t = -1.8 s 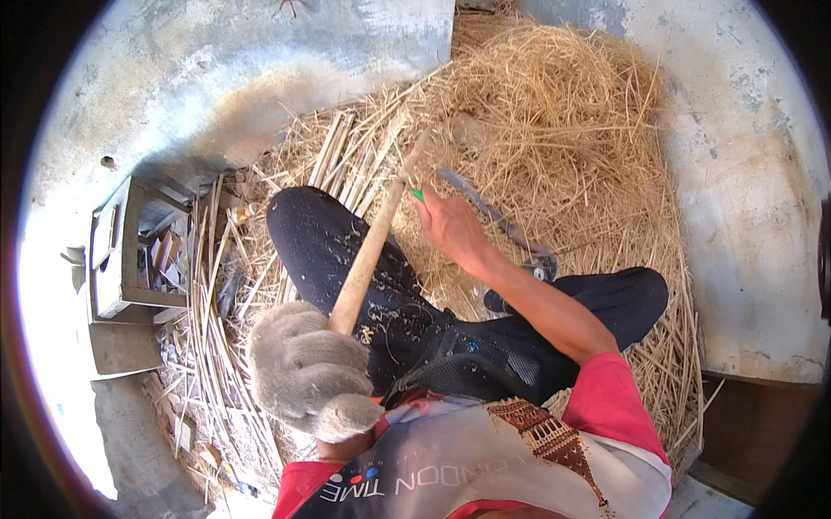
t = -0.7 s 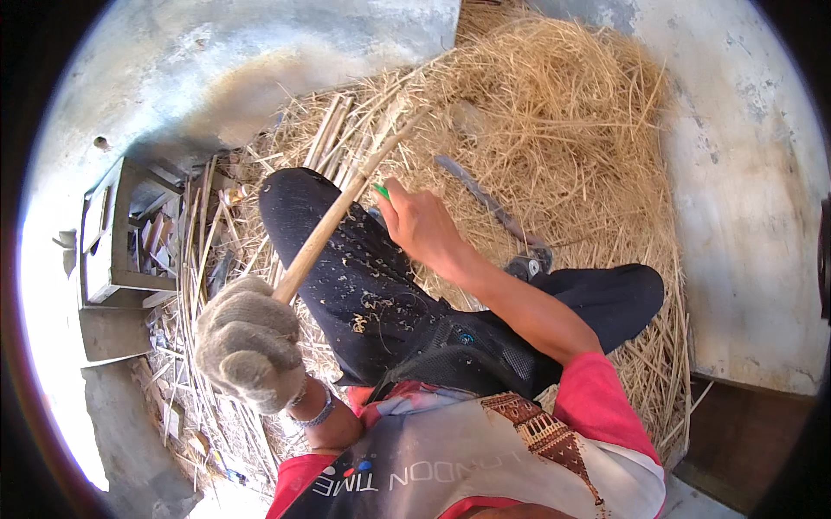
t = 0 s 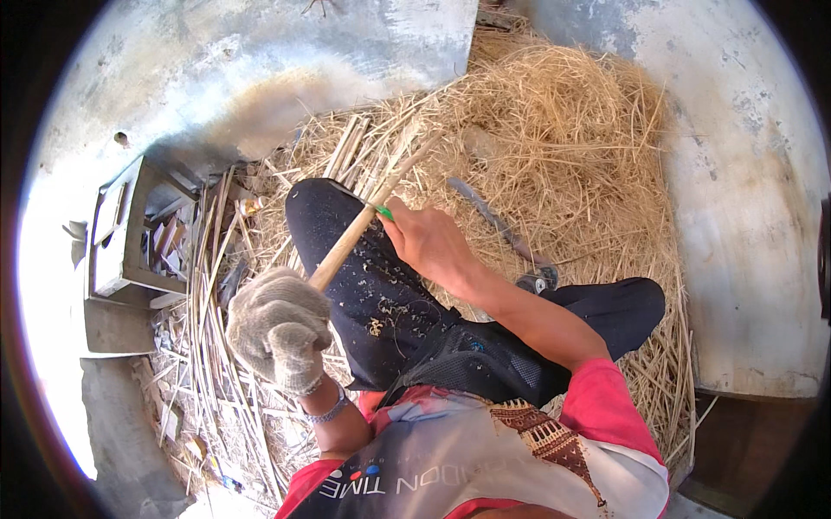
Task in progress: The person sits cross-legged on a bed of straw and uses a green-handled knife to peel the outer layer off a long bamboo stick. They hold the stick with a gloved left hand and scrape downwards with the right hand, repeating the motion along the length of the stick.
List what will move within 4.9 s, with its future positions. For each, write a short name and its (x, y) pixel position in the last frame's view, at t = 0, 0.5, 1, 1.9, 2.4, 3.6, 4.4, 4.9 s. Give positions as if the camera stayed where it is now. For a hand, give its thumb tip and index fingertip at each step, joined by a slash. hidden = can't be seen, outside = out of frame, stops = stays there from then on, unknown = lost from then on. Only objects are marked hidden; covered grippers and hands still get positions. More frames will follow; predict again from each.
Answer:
long bamboo stick: (365, 217) (382, 215) (383, 196) (359, 213) (372, 229) (400, 217) (385, 212) (409, 201)
green-handled knife: (383, 211) (431, 179) (461, 176) (362, 271) (400, 233) (391, 228) (414, 187) (420, 179)
left hand: (282, 341)/(315, 327) (339, 349)/(341, 337) (317, 350)/(331, 334) (237, 297)/(298, 310) (271, 305)/(327, 323) (305, 322)/(346, 336) (256, 310)/(303, 335) (316, 309)/(343, 325)
right hand: (387, 216)/(401, 219) (430, 184)/(440, 186) (460, 179)/(466, 185) (363, 282)/(380, 277) (397, 243)/(412, 245) (395, 242)/(406, 235) (413, 192)/(419, 195) (424, 178)/(430, 180)

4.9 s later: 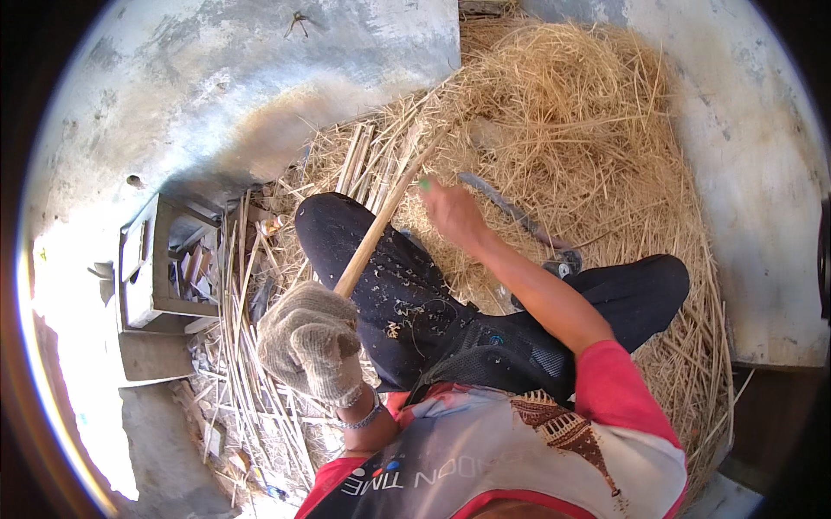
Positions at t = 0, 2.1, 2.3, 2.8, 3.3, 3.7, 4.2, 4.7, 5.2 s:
long bamboo stick: (383, 218) (369, 221) (350, 222) (366, 225) (360, 220) (372, 222) (372, 222) (347, 223) (357, 227)
green-handled knife: (423, 184) (486, 175) (448, 180) (414, 241) (419, 242) (428, 229) (416, 262) (398, 244) (412, 226)
left hand: (306, 325)/(341, 336) (379, 380)/(371, 351) (324, 362)/(347, 346) (375, 371)/(364, 348) (320, 340)/(353, 342) (323, 334)/(367, 350) (315, 341)/(365, 352) (254, 329)/(320, 335) (273, 337)/(332, 343)
right hand: (426, 183)/(433, 184) (478, 177)/(485, 175) (445, 190)/(454, 192) (416, 232)/(425, 226) (412, 258)/(422, 256) (423, 244)/(435, 244) (408, 260)/(421, 258) (399, 255)/(410, 252) (409, 240)/(417, 235)

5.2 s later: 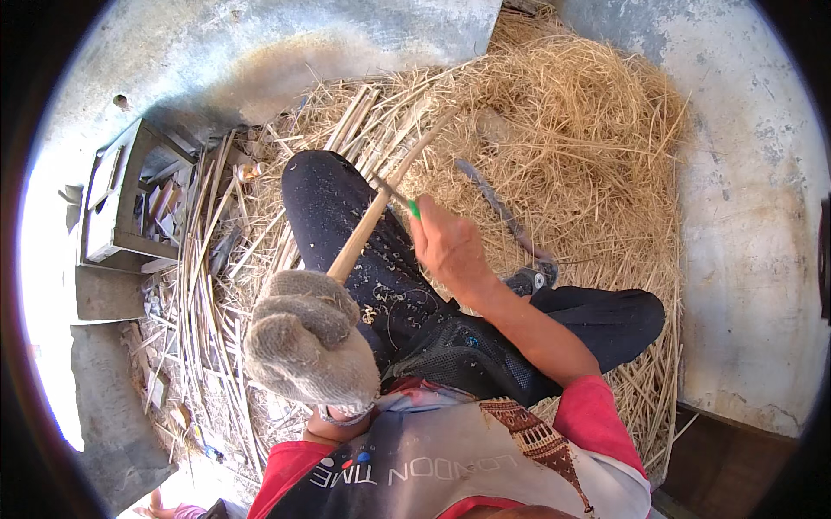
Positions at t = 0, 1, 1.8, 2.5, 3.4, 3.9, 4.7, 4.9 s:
long bamboo stick: (378, 205) (367, 208) (351, 211) (371, 224) (380, 181) (406, 172) (406, 184) (406, 183)
green-handled knife: (413, 206) (417, 198) (382, 201) (407, 216) (409, 166) (476, 171) (407, 201) (382, 198)
left hand: (252, 335)/(318, 339) (225, 310)/(301, 320) (226, 299)/(284, 311) (333, 329)/(335, 321) (202, 280)/(266, 314) (213, 284)/(288, 311) (243, 303)/(310, 303) (230, 290)/(294, 276)
right hand: (407, 221)/(415, 218) (403, 214)/(414, 212) (383, 219)/(395, 214) (410, 222)/(419, 216) (403, 184)/(409, 177) (471, 182)/(477, 183) (404, 213)/(414, 208) (381, 208)/(393, 203)

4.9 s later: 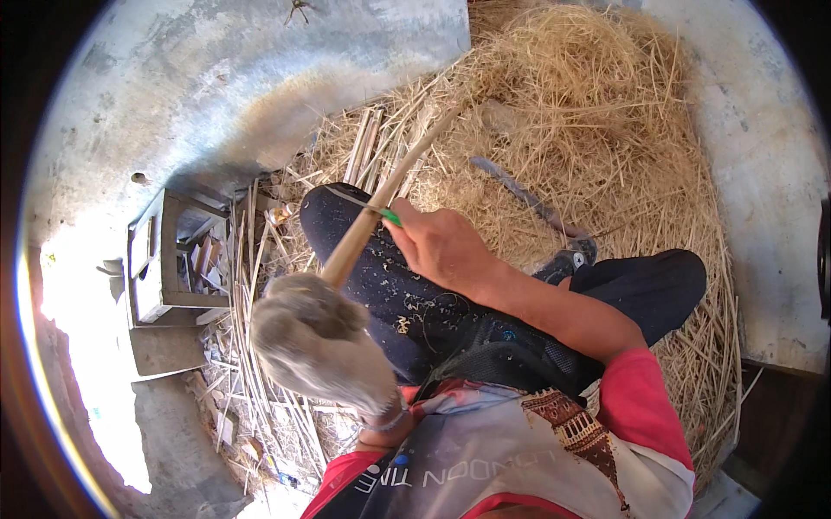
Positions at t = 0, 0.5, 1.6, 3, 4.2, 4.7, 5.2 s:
long bamboo stick: (378, 204) (351, 218) (352, 219) (366, 204) (401, 198) (411, 207) (432, 217)
green-handled knife: (388, 215) (365, 244) (394, 211) (408, 225) (445, 160) (456, 154) (515, 173)
left hand: (244, 323)/(305, 304) (230, 319)/(289, 303) (231, 318)/(295, 325) (269, 332)/(318, 355) (337, 369)/(357, 359) (361, 362)/(356, 353) (467, 392)/(434, 376)
right hand: (389, 225)/(399, 218) (381, 238)/(396, 231) (395, 223)/(403, 213) (415, 227)/(428, 223) (455, 166)/(460, 164) (453, 163)/(458, 159) (510, 178)/(518, 170)

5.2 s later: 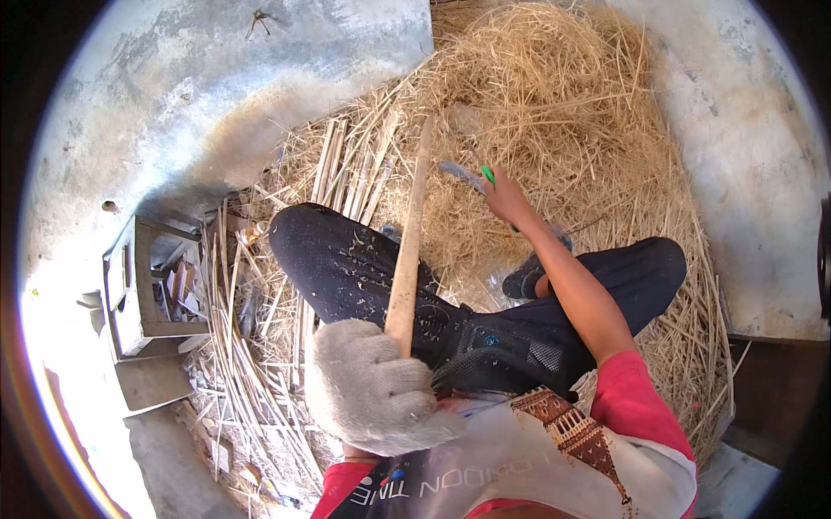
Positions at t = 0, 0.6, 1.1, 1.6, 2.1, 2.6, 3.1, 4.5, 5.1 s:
long bamboo stick: (412, 234) (432, 246) (439, 247) (393, 234) (384, 235) (387, 233) (392, 226) (389, 225) (386, 243)
green-handled knife: (488, 174) (444, 190) (462, 174) (473, 162) (417, 257) (422, 253) (413, 253) (435, 185) (424, 214)
left hand: (464, 411)/(428, 397) (435, 426)/(457, 423) (437, 434)/(448, 431) (418, 404)/(398, 400) (376, 361)/(339, 343) (347, 359)/(336, 346) (357, 355)/(344, 348) (306, 355)/(322, 362) (304, 409)/(327, 375)
right hand: (484, 180)/(491, 170) (454, 201)/(454, 186) (469, 186)/(470, 175) (475, 179)/(483, 172) (426, 292)/(435, 272) (432, 273)/(447, 259) (423, 277)/(438, 260) (426, 200)/(434, 203) (424, 233)/(433, 231)

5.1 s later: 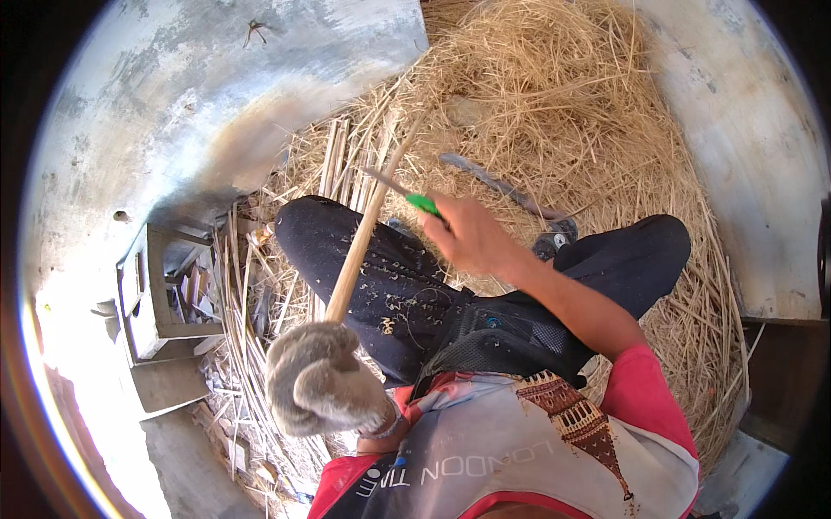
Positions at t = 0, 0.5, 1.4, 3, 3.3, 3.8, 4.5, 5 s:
long bamboo stick: (369, 221) (362, 225) (379, 207) (342, 220) (337, 219) (337, 225) (343, 214) (347, 211)
green-handled knife: (418, 201) (378, 228) (477, 152) (374, 237) (353, 266) (373, 234) (380, 212) (382, 224)
left hand: (294, 367)/(321, 344) (278, 338)/(319, 326) (291, 341)/(320, 327) (235, 318)/(280, 308) (237, 322)/(277, 310) (242, 324)/(282, 313) (254, 315)/(267, 303) (301, 326)/(277, 306)
right hand: (418, 219)/(428, 217) (386, 240)/(404, 234) (468, 159)/(469, 151) (372, 256)/(388, 251) (365, 263)/(380, 256) (372, 241)/(385, 237) (375, 228)/(385, 222) (374, 238)/(382, 227)

